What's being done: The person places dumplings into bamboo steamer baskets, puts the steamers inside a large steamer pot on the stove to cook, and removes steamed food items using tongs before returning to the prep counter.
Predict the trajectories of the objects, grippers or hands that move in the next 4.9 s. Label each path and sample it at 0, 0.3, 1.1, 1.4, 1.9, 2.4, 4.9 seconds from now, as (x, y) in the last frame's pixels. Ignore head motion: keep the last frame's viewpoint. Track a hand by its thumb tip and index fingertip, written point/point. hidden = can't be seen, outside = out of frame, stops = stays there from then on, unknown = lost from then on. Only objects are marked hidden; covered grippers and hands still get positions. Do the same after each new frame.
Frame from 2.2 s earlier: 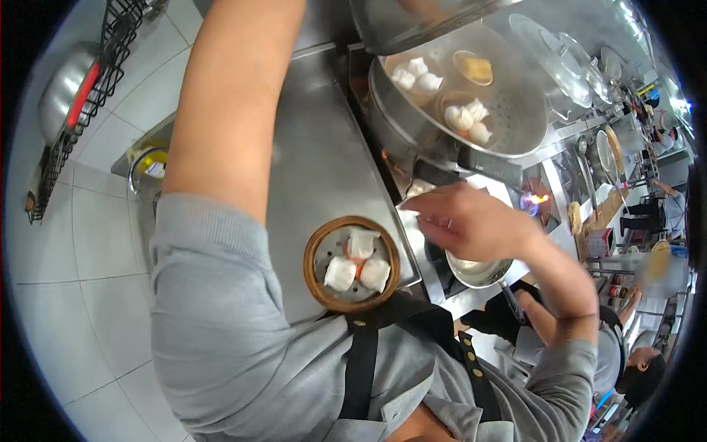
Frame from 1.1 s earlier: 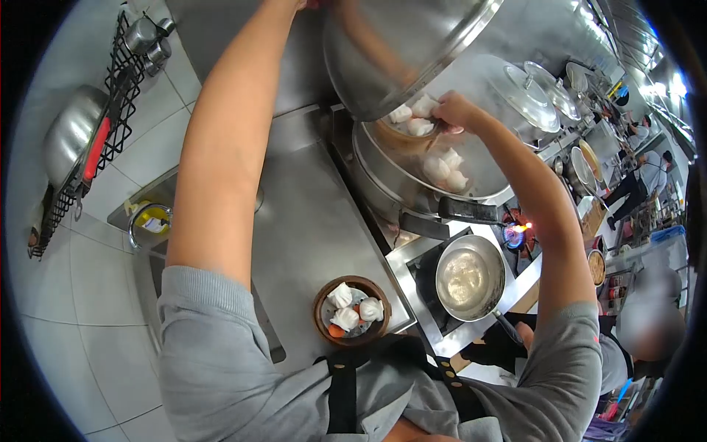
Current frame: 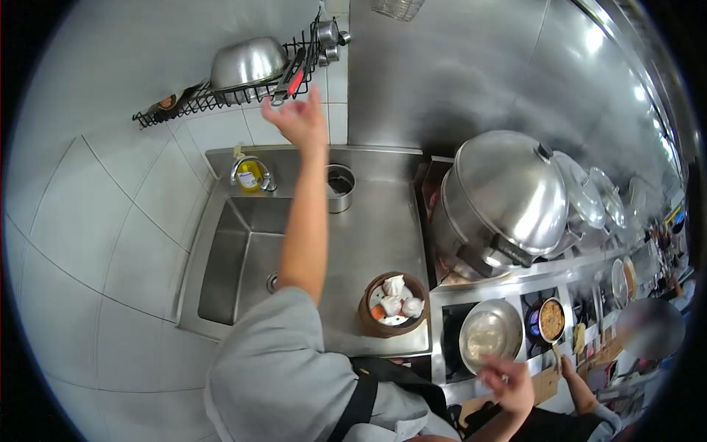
domed steel steamer lid: (511, 190) (511, 190) (510, 183) (513, 174) (472, 114) (485, 121) (493, 150)
red-handled metal tongs: (294, 77) (243, 173) (603, 330) (623, 292) (574, 191) (566, 183) (616, 241)
left hand: (315, 90)/(275, 97) (294, 143)/(271, 138) (551, 148)/(542, 133) (538, 122)/(525, 114) (478, 52)/(473, 62) (485, 56)/(477, 65) (503, 65)/(499, 77)
right hand: (481, 377)/(481, 359) (355, 215)/(364, 153) (573, 312)/(580, 313) (635, 279)/(630, 278) (550, 184)/(551, 188) (547, 180)/(549, 183) (613, 222)/(613, 217)

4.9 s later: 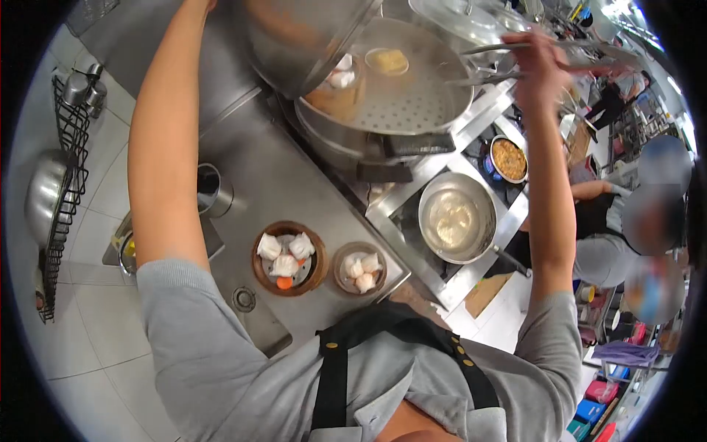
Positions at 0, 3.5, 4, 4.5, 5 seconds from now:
domed steel steamer lid: (307, 39) hidden (371, 79) stops
red-handled metal tongs: (541, 61) hidden (267, 221) (258, 247) (292, 210)
dark bamboo basket of white dumplings with carrot: (287, 259) hidden (278, 256) stops

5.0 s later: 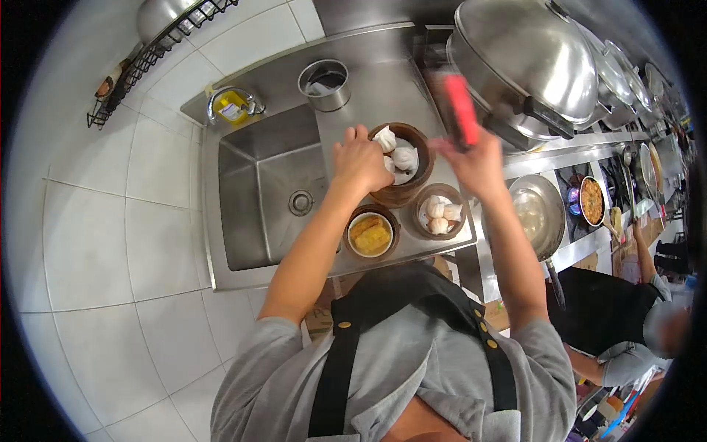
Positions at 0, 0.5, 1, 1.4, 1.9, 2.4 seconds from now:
red-handled metal tongs: (458, 108) (513, 130) (492, 108) (562, 152) (596, 185) (564, 148)
dark bamboo basket of white dumplings with carrot: (395, 157) (399, 156) (403, 158) (403, 158) (405, 158) (414, 157)
left hand: (389, 178)/(374, 157) (381, 173)/(371, 147) (389, 176)/(391, 149) (388, 177)/(382, 154) (389, 175)/(382, 157) (405, 148)/(393, 123)
right hand: (436, 144)/(448, 137) (450, 130)/(458, 131) (433, 114)/(444, 126) (489, 136)/(499, 146) (560, 162)/(556, 169) (509, 140)/(513, 143)

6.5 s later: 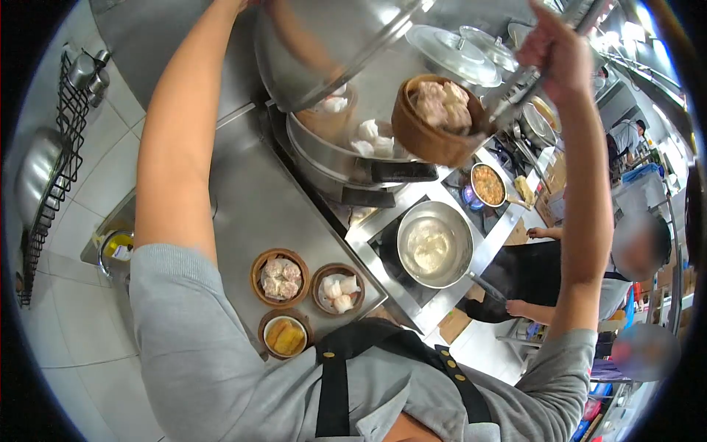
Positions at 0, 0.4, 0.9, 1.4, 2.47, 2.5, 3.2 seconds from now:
domed steel steamer lid: (329, 44) (335, 37) (312, 43) (315, 43) (342, 49) (343, 47) (328, 44)
red-handled metal tongs: (541, 69) (472, 74) (454, 83) (491, 51) (464, 60) (466, 59) (476, 58)
dark bamboo basket of white dumplings with carrot: (373, 144) (373, 144) (373, 144) (416, 92) (400, 116) (401, 115) (419, 102)
bamboo basket of meat dumplings: (440, 117) (416, 104) (412, 100) hidden hidden hidden hidden
right hand: (527, 6)/(527, 30) (455, 57)/(455, 68) (425, 76)/(434, 90) (469, 27)/(472, 39) (445, 35)/(449, 45) (447, 34)/(451, 44) (461, 38)/(467, 48)

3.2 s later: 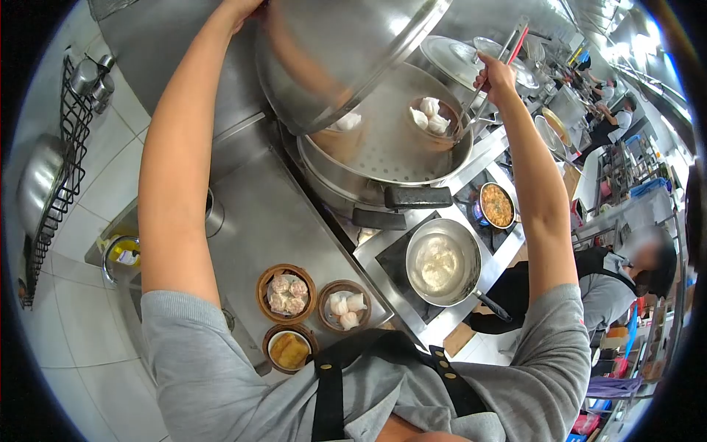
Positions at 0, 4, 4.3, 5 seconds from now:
domed steel steamer lid: (342, 57) hidden (337, 64) (355, 51)
red-handled metal tongs: (494, 75) hidden (599, 205) (499, 78)
dark bamboo basket of white dumplings with carrot: (433, 119) (397, 144) stops
bamboo basket of meat dumplings: hidden (272, 287) (464, 245) (445, 119)

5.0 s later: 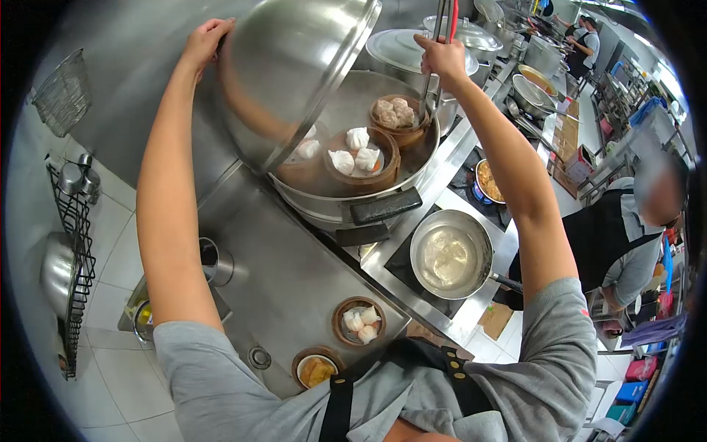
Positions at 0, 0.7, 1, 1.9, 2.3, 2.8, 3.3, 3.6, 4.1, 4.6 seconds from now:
domed steel steamer lid: (296, 80) (358, 125) (328, 208) stops
red-handled metal tongs: (439, 55) (578, 133) (385, 259) (84, 325) hidden hidden hidden hidden hidden hidden
bamboo basket with dish of yellow rolls: (317, 369) (317, 369) (317, 369) (317, 369) (317, 369) (319, 371) (324, 363) (355, 333) (357, 323) (365, 328)
left hand: (233, 19)/(233, 28) (360, 52)/(340, 48) (439, 276)/(403, 226) (69, 316)/(87, 307) (190, 344)/(203, 338) (308, 391)/(291, 367) (309, 385)/(294, 354) (337, 352)/(326, 318) (330, 335)/(323, 308) (326, 325)/(343, 315)
right hand: (413, 38)/(424, 49) (538, 127)/(538, 131) (416, 209)/(406, 202) outside (377, 361)/(376, 357) (348, 375)/(337, 354) (357, 378)/(349, 352) (381, 353)/(381, 332) (391, 332)/(389, 311) (402, 321)/(389, 317)

